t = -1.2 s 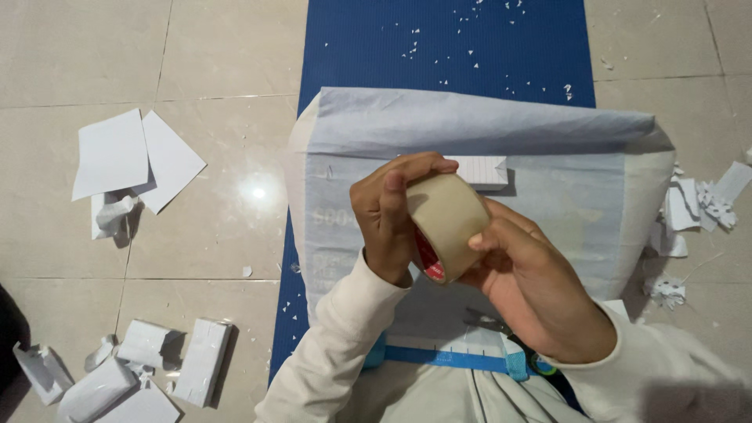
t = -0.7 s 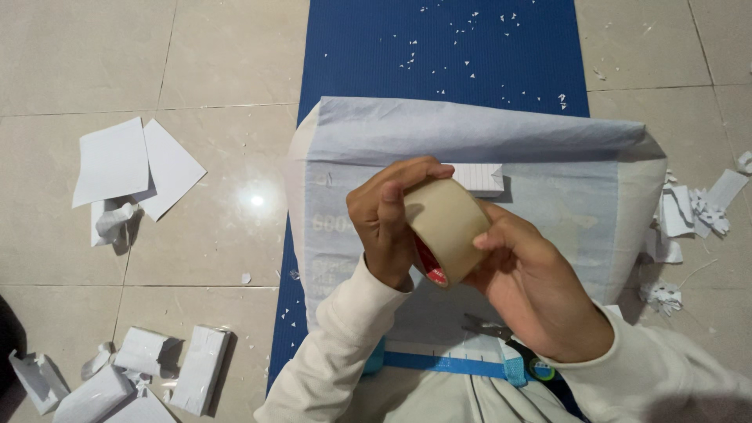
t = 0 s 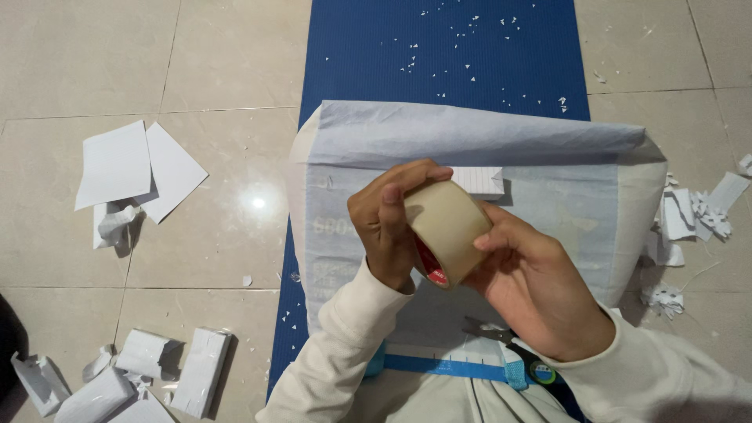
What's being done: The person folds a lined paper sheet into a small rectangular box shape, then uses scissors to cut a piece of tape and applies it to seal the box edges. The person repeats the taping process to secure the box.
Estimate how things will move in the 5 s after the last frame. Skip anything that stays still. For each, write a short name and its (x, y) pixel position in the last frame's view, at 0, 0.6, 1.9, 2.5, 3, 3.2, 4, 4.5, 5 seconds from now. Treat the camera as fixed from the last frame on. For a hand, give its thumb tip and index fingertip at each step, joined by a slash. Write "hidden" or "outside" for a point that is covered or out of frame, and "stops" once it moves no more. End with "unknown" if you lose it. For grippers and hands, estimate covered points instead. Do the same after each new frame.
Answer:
roll of clear packing tape: (448, 233) (434, 230) (455, 238) (466, 281) (461, 272) (462, 277) (450, 314) (436, 315) (436, 316)
left hand: (387, 186)/(439, 177) (373, 180)/(423, 175) (401, 176)/(454, 186) (426, 208)/(469, 229) (419, 208)/(465, 225) (419, 210)/(473, 227) (460, 298)/(445, 231) (446, 284)/(436, 214) (440, 273)/(432, 217)
right hand: (486, 237)/(440, 210) (469, 244)/(472, 224) (493, 232)/(488, 228) (491, 292)/(499, 278) (484, 266)/(489, 259) (476, 259)/(485, 261) (460, 266)/(461, 257) (455, 264)/(449, 258) (455, 285)/(439, 263)

